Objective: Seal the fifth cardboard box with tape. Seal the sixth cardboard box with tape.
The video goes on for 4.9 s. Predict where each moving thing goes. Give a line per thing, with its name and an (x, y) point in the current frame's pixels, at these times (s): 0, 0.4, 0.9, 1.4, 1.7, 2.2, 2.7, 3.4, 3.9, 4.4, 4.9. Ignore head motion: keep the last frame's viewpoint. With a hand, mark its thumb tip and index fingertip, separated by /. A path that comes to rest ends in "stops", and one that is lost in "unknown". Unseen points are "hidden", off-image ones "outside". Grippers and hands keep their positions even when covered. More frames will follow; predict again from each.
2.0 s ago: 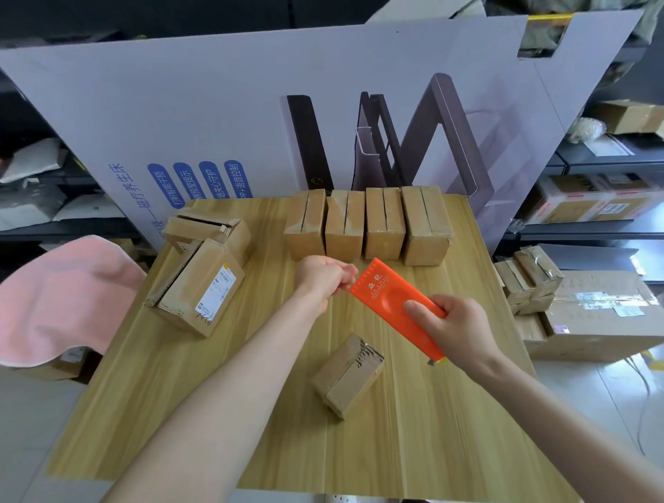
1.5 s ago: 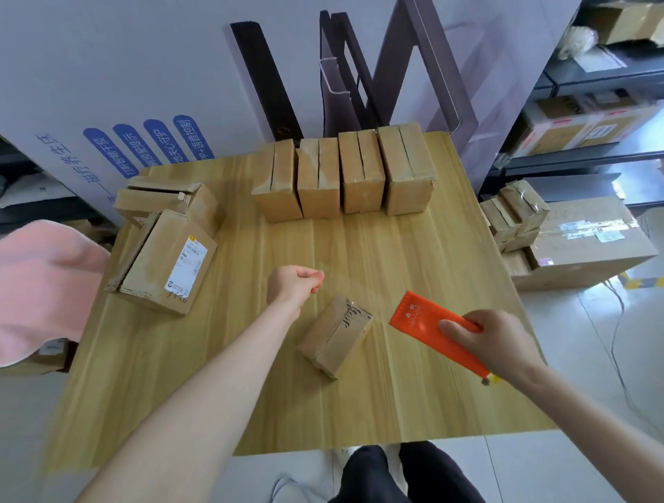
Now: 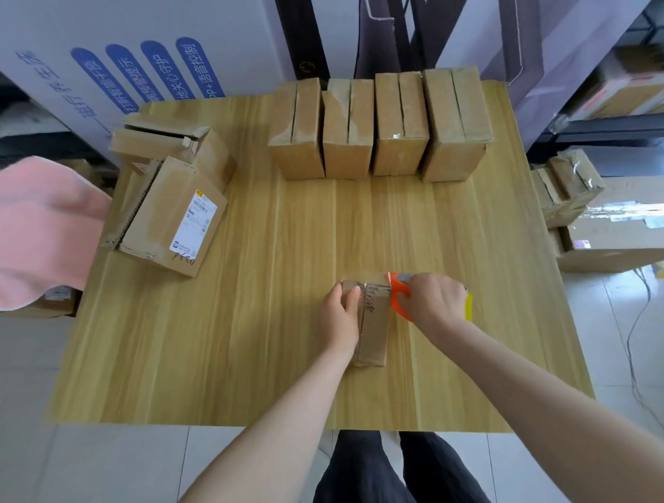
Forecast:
orange tape dispenser: (425, 299) (428, 277) (412, 283) (416, 284) (417, 282) (415, 283) (429, 244) (480, 212) (511, 204) (475, 201) (329, 219)
small cardboard box with black scribbles: (366, 324) (379, 311) (384, 316) (378, 315) (379, 317) (379, 315) (389, 322) (399, 261) (413, 185) (406, 182) (406, 182)
left hand: (354, 285)/(345, 282) (352, 284)/(351, 286) (365, 286)/(372, 269) (365, 281)/(381, 272) (367, 279)/(391, 258) (345, 284)/(354, 270) (353, 309)/(316, 283) (362, 252)/(360, 267) (397, 197)/(396, 203) (367, 202)/(371, 215) (202, 212)/(200, 191)
right hand: (403, 283)/(407, 293) (446, 259)/(440, 293) (431, 264)/(422, 295) (436, 266)/(425, 298) (439, 264)/(424, 292) (434, 264)/(421, 292) (445, 228)/(434, 256) (500, 193)/(496, 224) (532, 187)/(523, 217) (495, 182)/(484, 212) (341, 201)/(334, 227)

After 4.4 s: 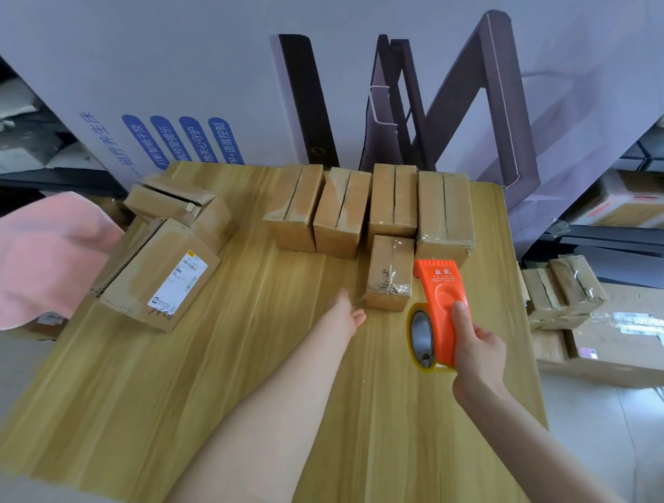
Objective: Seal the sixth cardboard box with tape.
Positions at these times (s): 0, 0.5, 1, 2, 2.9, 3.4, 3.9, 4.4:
orange tape dispenser: (438, 314) (291, 308) (280, 311) (443, 310) (400, 248) (407, 248) (437, 285) (378, 374)
long cardboard box with white label: (159, 274) (151, 271) (203, 299) (384, 383) (384, 383) (384, 383) (365, 391) (302, 412)
left hand: (344, 288)/(349, 299) (180, 278)/(184, 258) (174, 291)/(161, 267) (369, 297)/(355, 308) (377, 296)/(369, 298) (355, 288)/(364, 296) (398, 390)/(390, 350) (320, 346)/(325, 326)
right hand: (458, 299)/(446, 327) (305, 293)/(294, 318) (296, 297)/(285, 325) (467, 298)/(453, 328) (412, 236)/(405, 257) (420, 234)/(412, 254) (460, 273)/(453, 302) (396, 360)/(388, 386)

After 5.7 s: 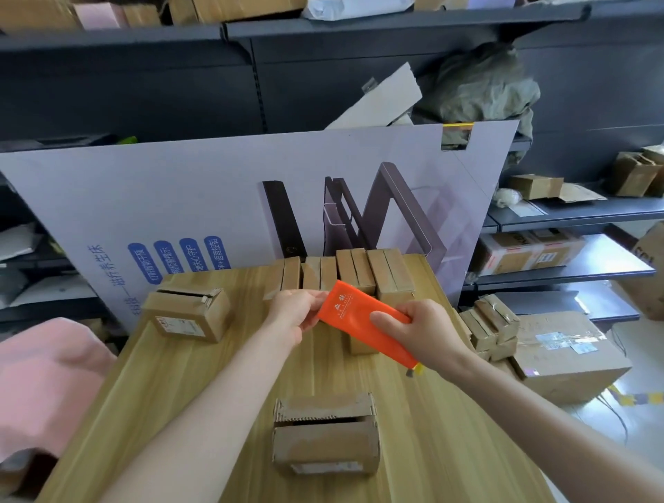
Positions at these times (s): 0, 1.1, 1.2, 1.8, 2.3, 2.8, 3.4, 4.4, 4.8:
orange tape dispenser: (369, 326) (385, 412) (382, 410) (375, 408) (375, 409) (378, 414) (398, 416) (407, 412) (406, 410)
long cardboard box with white label: (326, 435) (326, 435) (326, 435) (326, 435) (330, 432) (328, 430) (331, 424) stops
left hand: (328, 297)/(329, 294) (248, 412)/(249, 411) (248, 412)/(248, 409) (268, 428)/(272, 428) (283, 418)/(278, 424) (337, 387)/(335, 384) (330, 390)/(329, 407) (336, 390)/(332, 406) (349, 392)/(333, 407)
right hand: (372, 314)/(390, 337) (370, 400)/(394, 407) (364, 396)/(390, 403) (358, 395)/(382, 392) (362, 396)/(387, 399) (367, 401)/(390, 409) (392, 407)/(411, 413) (395, 396)/(412, 394) (392, 385)/(396, 387)

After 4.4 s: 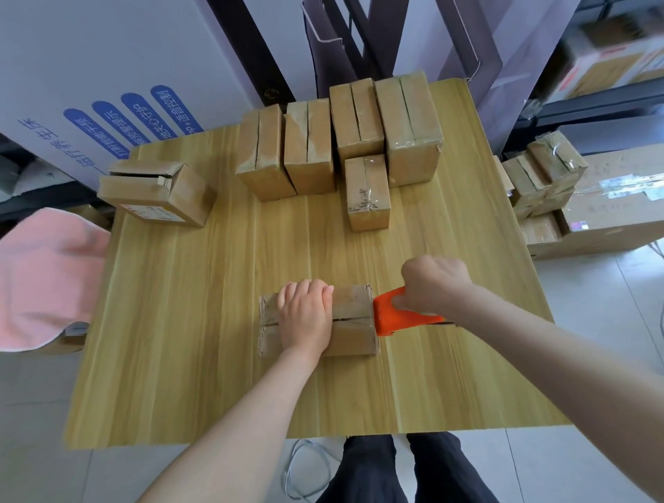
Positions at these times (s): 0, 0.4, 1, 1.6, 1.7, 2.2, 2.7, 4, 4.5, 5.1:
orange tape dispenser: (410, 311) (409, 309) (408, 338) (402, 280) (397, 280) (373, 265) (350, 256) (434, 312) (423, 306) (398, 294)
long cardboard box with white label: (317, 322) (318, 322) (317, 322) (333, 356) (327, 356) (327, 356) (327, 356) (327, 356) (327, 356) (342, 352)
left hand: (325, 284)/(325, 297) (341, 287)/(326, 298) (347, 297)/(332, 289) (319, 307)/(293, 296) (309, 277)/(298, 260) (288, 222)/(312, 217) (264, 202)/(283, 217) (297, 276)/(296, 282) (304, 284)/(301, 287) (318, 303)/(300, 292)
right hand: (398, 291)/(419, 291) (394, 280)/(398, 284) (401, 319)/(413, 324) (411, 273)/(417, 292) (411, 274)/(414, 293) (386, 256)/(390, 273) (366, 247)/(363, 260) (424, 296)/(450, 309) (414, 291)/(443, 301) (393, 278)/(414, 284)

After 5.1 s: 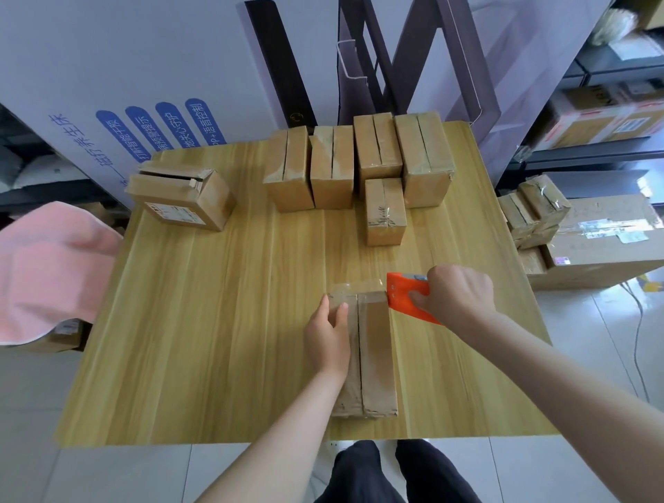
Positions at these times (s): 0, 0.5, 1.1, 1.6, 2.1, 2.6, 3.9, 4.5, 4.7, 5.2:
orange tape dispenser: (421, 298) (426, 286) (411, 296) (413, 295) (414, 296) (411, 296) (449, 261) (393, 259) (389, 248) (377, 252)
long cardboard box with white label: (362, 353) (379, 342) (384, 341) (386, 342) (387, 339) (381, 339) (370, 320) (327, 341) stops
left hand: (342, 305)/(322, 295) (340, 301)/(323, 295) (361, 295)/(367, 276) (364, 291)/(370, 277) (358, 285)/(352, 258) (343, 301)/(326, 303) (380, 292)/(364, 294) (319, 228)/(334, 225) (325, 219)/(334, 209) (317, 210)/(323, 213)
right hand: (416, 283)/(437, 290) (429, 269)/(444, 299) (427, 272)/(428, 305) (429, 273)/(431, 305) (428, 274)/(427, 305) (425, 273)/(425, 303) (470, 246)/(471, 282) (403, 250)/(405, 272) (397, 241)/(400, 262) (388, 243)/(390, 256)

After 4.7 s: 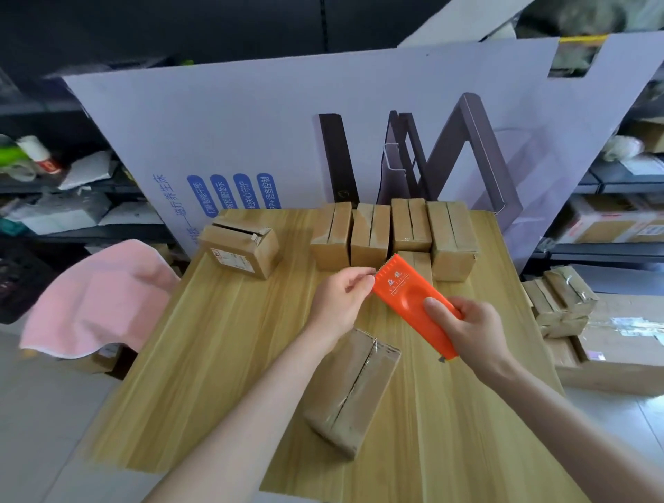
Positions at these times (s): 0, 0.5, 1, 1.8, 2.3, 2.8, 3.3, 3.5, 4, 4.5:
orange tape dispenser: (419, 305) (409, 306) (401, 306) (460, 370) (440, 374) (424, 352) (428, 337) (414, 348) stops
long cardboard box with white label: (352, 392) (352, 392) (352, 392) (352, 392) (352, 392) (359, 393) (383, 385) (384, 385) (390, 387) (389, 389)
left hand: (369, 276)/(375, 270) (364, 268)/(368, 271) (357, 270)/(359, 270) (343, 318)/(348, 313) (347, 325)/(349, 323) (351, 341)/(339, 334) (350, 340)/(341, 340) (348, 346)/(333, 335) (382, 334)/(387, 325) (377, 338)/(387, 314)
right hand: (426, 301)/(428, 317) (419, 300)/(420, 311) (407, 304)/(416, 317) (461, 364)/(473, 377) (437, 360)/(453, 372) (426, 336)/(442, 348) (432, 324)/(442, 355) (430, 328)/(427, 358) (437, 328)/(433, 357) (436, 329)/(428, 357)

